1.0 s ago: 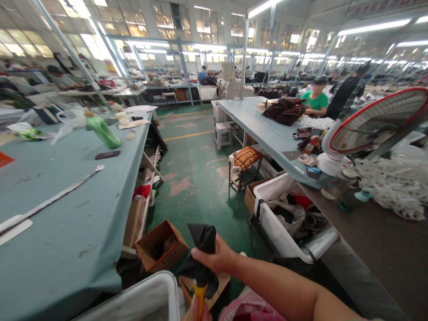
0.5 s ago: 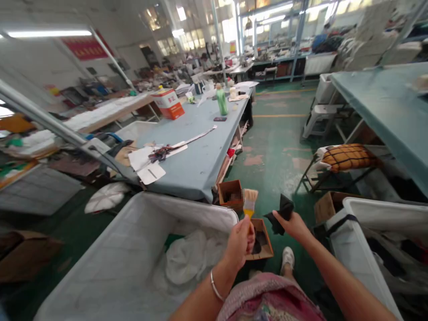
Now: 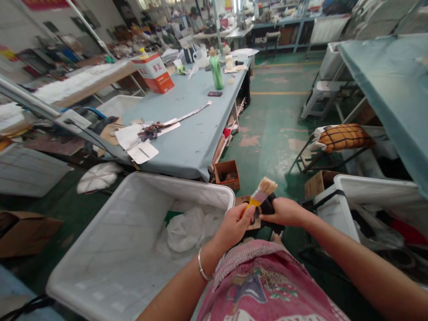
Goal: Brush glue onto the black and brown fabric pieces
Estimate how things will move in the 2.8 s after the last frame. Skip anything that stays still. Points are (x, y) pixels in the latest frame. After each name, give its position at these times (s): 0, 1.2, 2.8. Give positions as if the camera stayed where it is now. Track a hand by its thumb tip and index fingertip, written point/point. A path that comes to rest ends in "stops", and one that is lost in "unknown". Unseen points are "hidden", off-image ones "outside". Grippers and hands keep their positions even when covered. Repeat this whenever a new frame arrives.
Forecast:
yellow-handled brush: (259, 196) (244, 223) (244, 199)
black fabric piece: (269, 212) (261, 217) (236, 190)
left hand: (253, 207)/(250, 222) (240, 228)/(231, 239) (239, 204)/(236, 210)
right hand: (261, 217)/(271, 217) (258, 224)/(256, 210) (286, 224)/(290, 229)

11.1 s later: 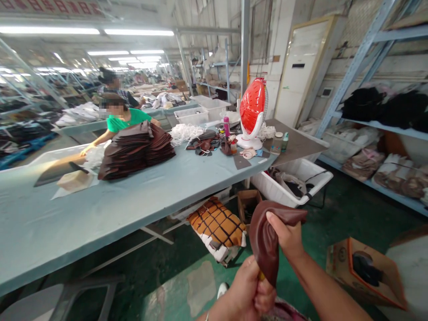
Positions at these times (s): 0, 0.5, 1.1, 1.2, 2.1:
yellow-handled brush: (261, 276) (251, 234) (253, 236) (254, 238) (258, 234)
brown leather-like fabric piece: (271, 234) (278, 215) (288, 224) (290, 224) (283, 220)
left hand: (265, 253)/(260, 280) (250, 239)/(253, 258) (241, 248)/(247, 251) (241, 250)/(246, 248) (251, 249)/(244, 255)
right hand: (267, 212)/(267, 214) (273, 206)/(275, 211) (287, 215)/(289, 215) (291, 216)/(292, 216) (270, 239)/(270, 225)

